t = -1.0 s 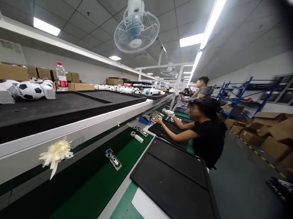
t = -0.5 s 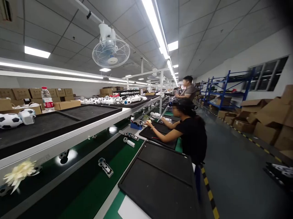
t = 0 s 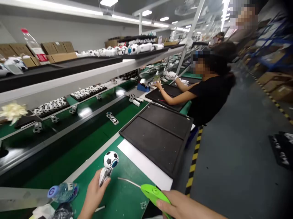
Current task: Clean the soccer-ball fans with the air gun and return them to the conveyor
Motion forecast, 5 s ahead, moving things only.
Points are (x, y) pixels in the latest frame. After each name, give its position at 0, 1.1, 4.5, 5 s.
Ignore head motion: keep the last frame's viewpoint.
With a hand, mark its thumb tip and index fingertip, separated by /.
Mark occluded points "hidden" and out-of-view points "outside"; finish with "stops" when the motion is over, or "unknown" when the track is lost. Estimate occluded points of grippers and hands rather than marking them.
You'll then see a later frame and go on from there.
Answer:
green air gun: (155, 196) (149, 166) hidden hidden
soccer-ball fan: (108, 167) (117, 158) hidden hidden
left hand: (108, 178)/(105, 172) (117, 164)/(114, 162) unknown
right hand: (155, 200)/(160, 216) (150, 164)/(156, 178) unknown

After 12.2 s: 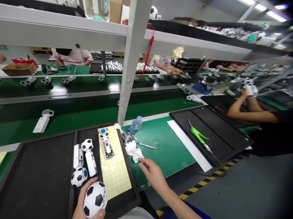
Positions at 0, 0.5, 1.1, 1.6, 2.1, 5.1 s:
soccer-ball fan: hidden hidden (143, 196) (147, 184) (163, 158) hidden
white tissue sheet: (134, 151) (135, 152) (137, 152) (143, 155) (154, 147) (140, 152)
right hand: (141, 163)/(138, 161) (143, 152)/(142, 153) (148, 163)/(145, 163) (148, 151)/(151, 156) (166, 140)/(161, 141) (171, 119)/(173, 121)

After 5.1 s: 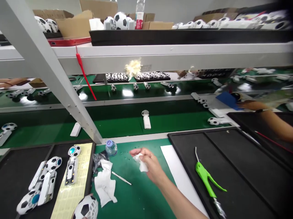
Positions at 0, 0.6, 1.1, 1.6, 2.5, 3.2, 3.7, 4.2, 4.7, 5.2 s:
small white tissue piece: (141, 162) (110, 144) (130, 150) (131, 142) outside outside outside outside outside hidden
small plastic bottle with blue cap: (111, 148) (109, 148) (120, 145) (121, 151) (116, 151) stops
right hand: (137, 156)/(139, 160) (107, 151)/(106, 144) (128, 142)/(124, 145) (126, 145)/(128, 140) outside outside outside outside outside outside

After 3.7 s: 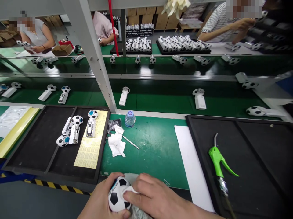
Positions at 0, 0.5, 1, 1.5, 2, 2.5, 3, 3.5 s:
soccer-ball fan: (120, 196) (121, 195) (120, 194) (119, 195) (119, 191) (119, 188) (119, 185) (118, 184)
small white tissue piece: (131, 191) (130, 188) (138, 183) hidden hidden hidden hidden hidden
left hand: (124, 208)/(124, 179) (124, 206)/(125, 177) (123, 204)/(123, 176) (124, 199)/(121, 179) (124, 194)/(122, 176) (126, 191)/(122, 173) (124, 187)/(122, 171) (124, 189)/(121, 172)
right hand: (132, 208)/(121, 195) (130, 208)/(121, 193) (127, 185)/(127, 184) (123, 179)/(114, 176) (124, 177)/(117, 174) (123, 181)/(117, 170) (124, 170)/(120, 171) (125, 167)/(121, 173)

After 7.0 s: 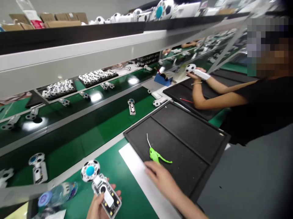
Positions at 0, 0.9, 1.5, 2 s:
green air gun: (156, 157) (133, 194) outside outside
soccer-ball fan: (101, 187) outside outside outside
left hand: (102, 192)/(103, 181) outside outside outside

